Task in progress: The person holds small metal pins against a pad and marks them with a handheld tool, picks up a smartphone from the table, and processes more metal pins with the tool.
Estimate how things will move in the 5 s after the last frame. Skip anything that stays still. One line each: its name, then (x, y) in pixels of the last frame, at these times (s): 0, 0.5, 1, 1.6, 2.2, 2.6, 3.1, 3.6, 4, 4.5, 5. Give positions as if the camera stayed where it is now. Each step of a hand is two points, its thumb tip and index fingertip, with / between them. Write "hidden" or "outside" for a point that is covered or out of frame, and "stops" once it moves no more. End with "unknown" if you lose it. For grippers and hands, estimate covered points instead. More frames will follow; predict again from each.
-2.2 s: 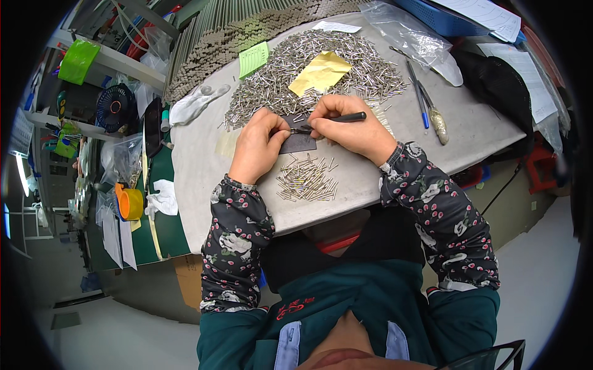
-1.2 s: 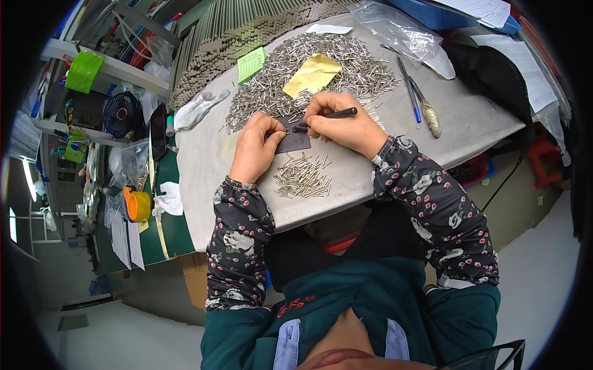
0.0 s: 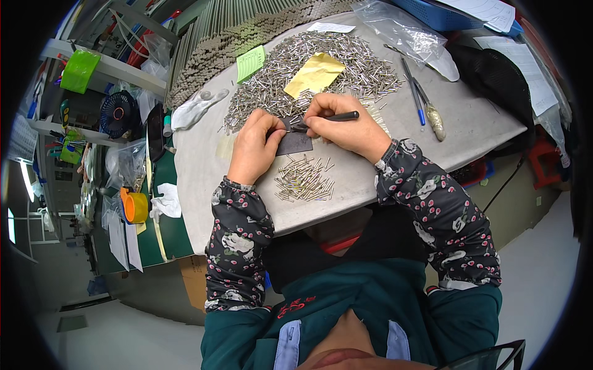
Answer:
small metal pin: hidden hidden hidden hidden (293, 123) (283, 130) (286, 131) stops

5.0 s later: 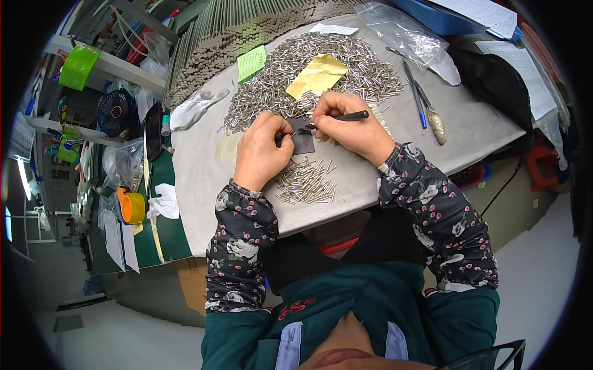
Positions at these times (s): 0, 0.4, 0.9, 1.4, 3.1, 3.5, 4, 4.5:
small metal pin: (293, 134) (294, 134) (294, 134) (294, 134) (294, 149) stops

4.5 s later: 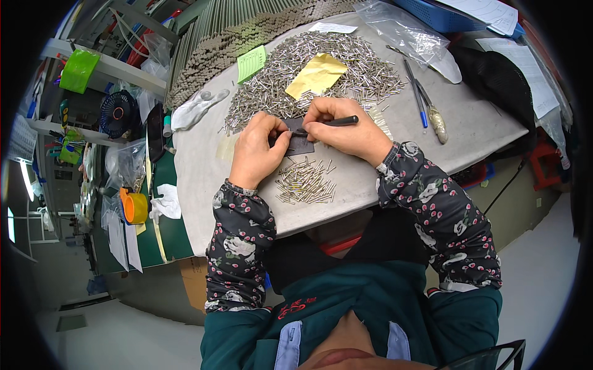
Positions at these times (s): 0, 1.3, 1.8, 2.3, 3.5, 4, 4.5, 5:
small metal pin: hidden hidden hidden hidden hidden (274, 130) (276, 134) (291, 135)
left hand: (286, 135)/(281, 132) (288, 132)/(286, 128) (288, 133)/(285, 128) (286, 133)/(284, 130) (255, 132)/(252, 126) (267, 136)/(264, 132) (270, 136)/(269, 131) (285, 135)/(282, 131)

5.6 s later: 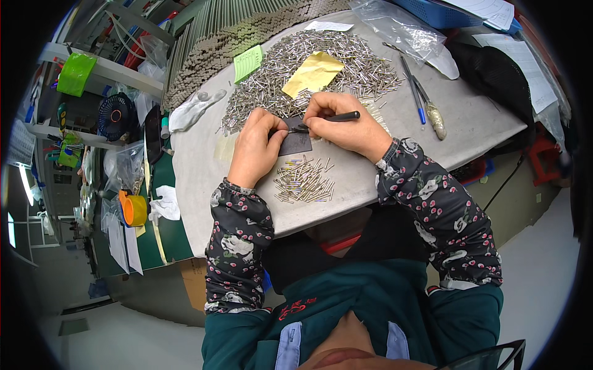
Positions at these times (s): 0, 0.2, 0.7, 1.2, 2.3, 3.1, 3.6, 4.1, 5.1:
small metal pin: hidden hidden hidden hidden hidden (276, 124) (291, 130) stops
left hand: (282, 133)/(279, 129) (281, 133)/(278, 129) (282, 135)/(278, 131) (281, 133)/(278, 130) (282, 133)/(279, 130) (271, 127)/(268, 123) (283, 131)/(281, 128) stops

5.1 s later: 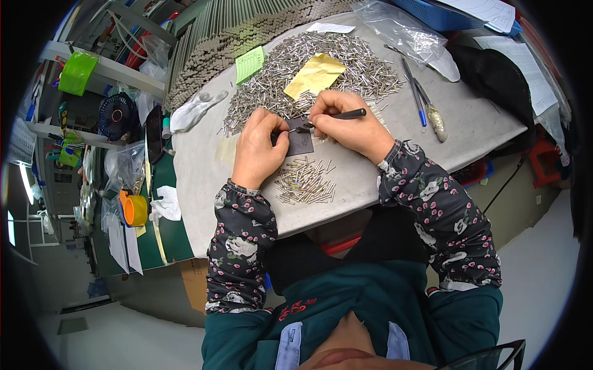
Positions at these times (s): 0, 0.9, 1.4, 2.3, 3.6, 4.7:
small metal pin: (291, 130) (297, 130) (293, 131) (299, 154) hidden hidden
left hand: (284, 134)/(282, 129) (289, 131)/(287, 127) (286, 131)/(284, 128) (288, 148)/(286, 144) (289, 130)/(287, 127) (288, 133)/(285, 128)

